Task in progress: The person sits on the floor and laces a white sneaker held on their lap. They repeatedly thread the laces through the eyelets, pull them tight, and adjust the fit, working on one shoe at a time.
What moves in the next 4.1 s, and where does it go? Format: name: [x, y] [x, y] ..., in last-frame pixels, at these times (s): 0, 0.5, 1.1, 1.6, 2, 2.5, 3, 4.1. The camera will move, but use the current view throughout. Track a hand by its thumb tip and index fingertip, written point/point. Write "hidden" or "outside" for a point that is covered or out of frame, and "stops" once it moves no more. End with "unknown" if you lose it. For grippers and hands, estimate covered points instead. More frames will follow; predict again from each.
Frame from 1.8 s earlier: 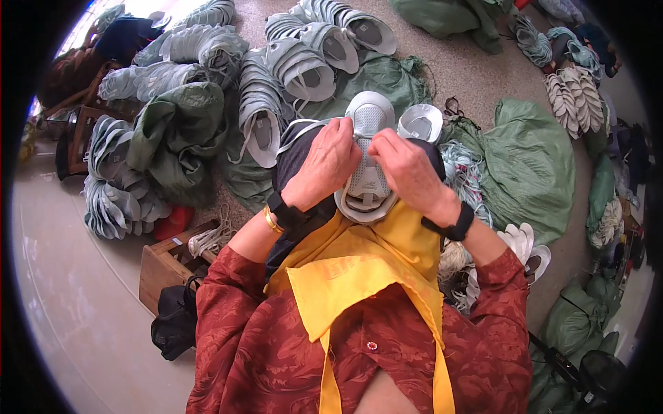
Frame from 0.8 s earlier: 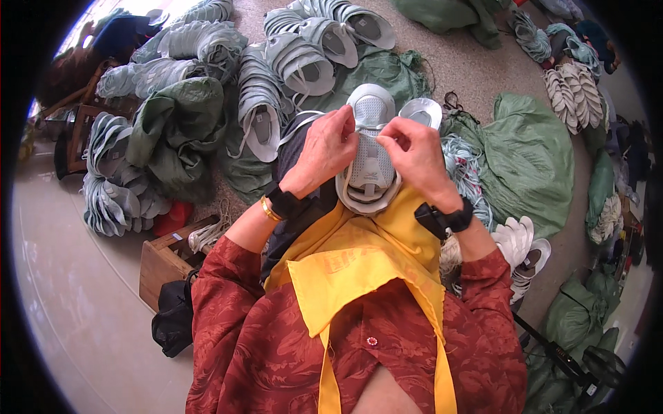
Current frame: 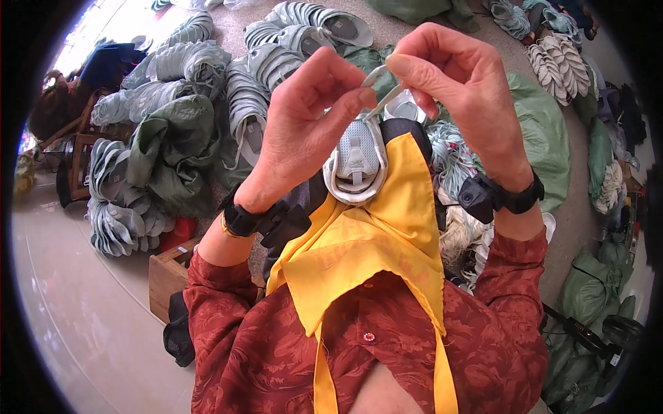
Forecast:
pale flat shoelace: [381, 91] [378, 75] [374, 75] [381, 89] [381, 104] [387, 114] [435, 74] [406, 82]
left hand: [368, 94]/[364, 84] [376, 86]/[371, 90] [373, 75]/[369, 82] [350, 117]/[342, 109] [364, 133]/[351, 107] [369, 132]/[357, 104] [375, 128]/[359, 106] [352, 116]/[345, 114]
right hand: [393, 65]/[394, 65] [387, 51]/[382, 46] [393, 48]/[383, 46] [386, 56]/[383, 60] [382, 74]/[379, 73] [395, 85]/[394, 90] unknown

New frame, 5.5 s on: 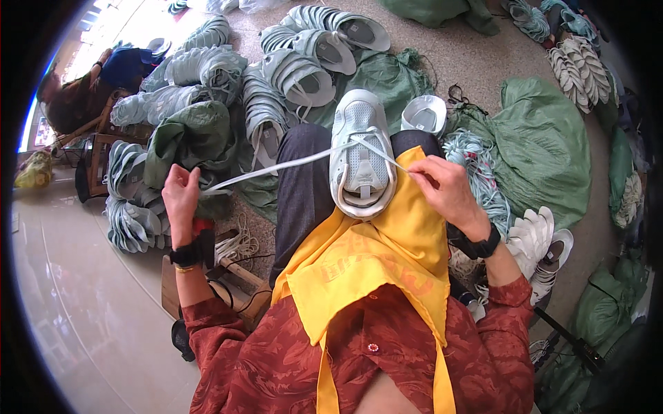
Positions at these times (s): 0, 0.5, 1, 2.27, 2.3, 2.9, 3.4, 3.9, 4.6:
pale flat shoelace: [352, 144] [362, 137] [364, 137] [358, 143] [359, 143] [361, 140] [359, 142] [360, 138] [355, 136]
left hand: [196, 168]/[187, 178] [344, 135]/[340, 132] [349, 133]/[345, 130] [343, 144]/[332, 142] [342, 145]/[331, 142] [343, 150]/[334, 152] [344, 154]/[336, 151] [347, 153]/[338, 150] [335, 149]/[329, 146]
right hand: [416, 175]/[417, 171] [387, 135]/[389, 129] [379, 130]/[382, 128] [399, 156]/[404, 155] [402, 158]/[407, 157] [386, 144]/[395, 139] [396, 152]/[394, 144] [384, 146]/[383, 134] [372, 134]/[375, 130]

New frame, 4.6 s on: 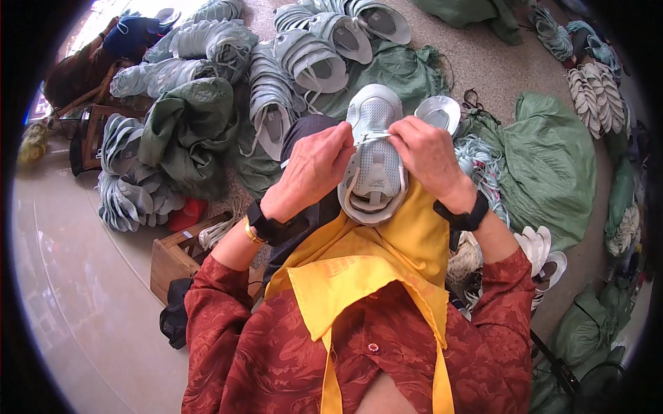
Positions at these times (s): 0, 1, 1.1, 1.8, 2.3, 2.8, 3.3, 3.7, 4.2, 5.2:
left hand: [349, 148]/[344, 144] [230, 156]/[225, 152] [210, 157]/[205, 155] [146, 171]/[146, 174] [129, 147]/[130, 146] [325, 188]/[320, 192] [306, 182]/[306, 187] [339, 157]/[334, 162] [347, 137]/[342, 140] [353, 141]/[340, 140]
right hand: [391, 137]/[395, 133] [526, 196]/[523, 189] [536, 204]/[533, 197] [546, 213]/[543, 212] [570, 188]/[566, 184] [423, 172]/[420, 165] [410, 138]/[405, 122] [406, 137]/[404, 127] [400, 139]/[406, 134] [399, 140]/[404, 138]

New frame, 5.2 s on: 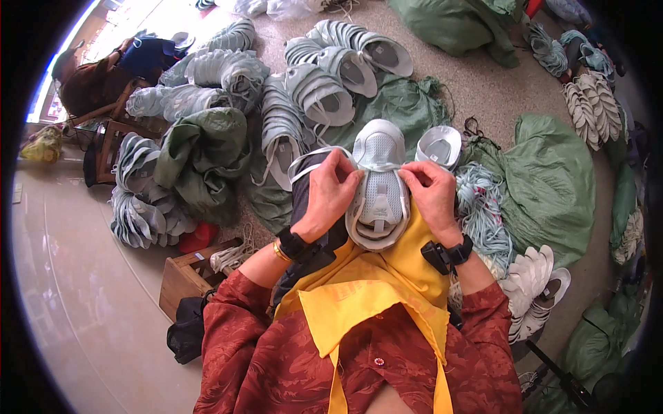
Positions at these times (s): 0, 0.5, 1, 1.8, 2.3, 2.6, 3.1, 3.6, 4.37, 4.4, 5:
white mesh sneaker upper: [378, 184] [382, 184] [385, 181] [380, 176] [378, 186] [381, 187] [385, 201] [380, 186] stops
pale flat shoelace: [377, 168] [381, 169] [386, 168] [321, 165] [370, 174] [397, 173] [386, 158] [399, 177] [382, 176] stops
left hand: [360, 173]/[348, 173] [364, 174]/[358, 173] [371, 185]/[366, 172] [367, 180]/[365, 170] [360, 178]/[358, 172] [361, 179]/[355, 175] [379, 184]/[377, 176] [336, 165]/[331, 175] [331, 175]/[324, 169] [345, 176]/[336, 169] [369, 177]/[361, 176]
right hand: [402, 172]/[407, 170] [408, 175]/[408, 171] [411, 183]/[407, 180] [377, 177]/[381, 175] [384, 179]/[389, 179] [486, 165]/[484, 174] [414, 139]/[406, 144] [496, 161]/[490, 170] [432, 186]/[433, 178] [421, 185]/[423, 175] [395, 167]/[397, 163]

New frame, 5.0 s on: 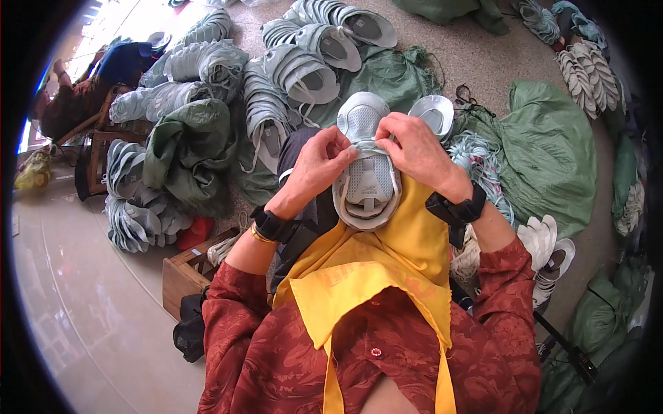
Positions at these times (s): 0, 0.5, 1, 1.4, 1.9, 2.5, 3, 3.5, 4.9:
left hand: [354, 152]/[345, 152] [350, 145]/[343, 142] [349, 151]/[345, 149] [346, 142]/[339, 138] [354, 149]/[347, 147] [353, 148]/[346, 151] [353, 161]/[344, 156] [354, 159]/[342, 161] [350, 171]/[333, 168]
right hand: [381, 139]/[382, 135] [376, 136]/[381, 142] [377, 133]/[379, 137] [379, 135]/[381, 137] [378, 133]/[380, 136] [403, 160]/[412, 165] [426, 180]/[430, 183] [384, 141]/[391, 139] [383, 176]/[396, 172]

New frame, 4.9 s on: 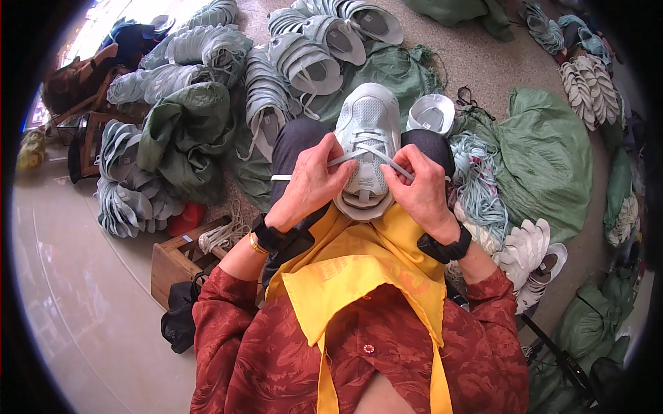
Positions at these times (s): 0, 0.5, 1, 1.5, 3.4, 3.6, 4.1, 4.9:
left hand: [353, 161]/[336, 157] [362, 149]/[354, 143] [321, 161]/[313, 159] [237, 167]/[232, 163] [276, 161]/[274, 164] [270, 146]/[271, 147] [333, 151]/[329, 154] [340, 150]/[333, 152]
right hand: [386, 169]/[399, 166] [386, 148]/[387, 137] [406, 154]/[407, 148] [506, 183]/[505, 177] [423, 149]/[421, 145] [404, 147]/[405, 144] [397, 150]/[403, 144] [397, 152]/[401, 145]

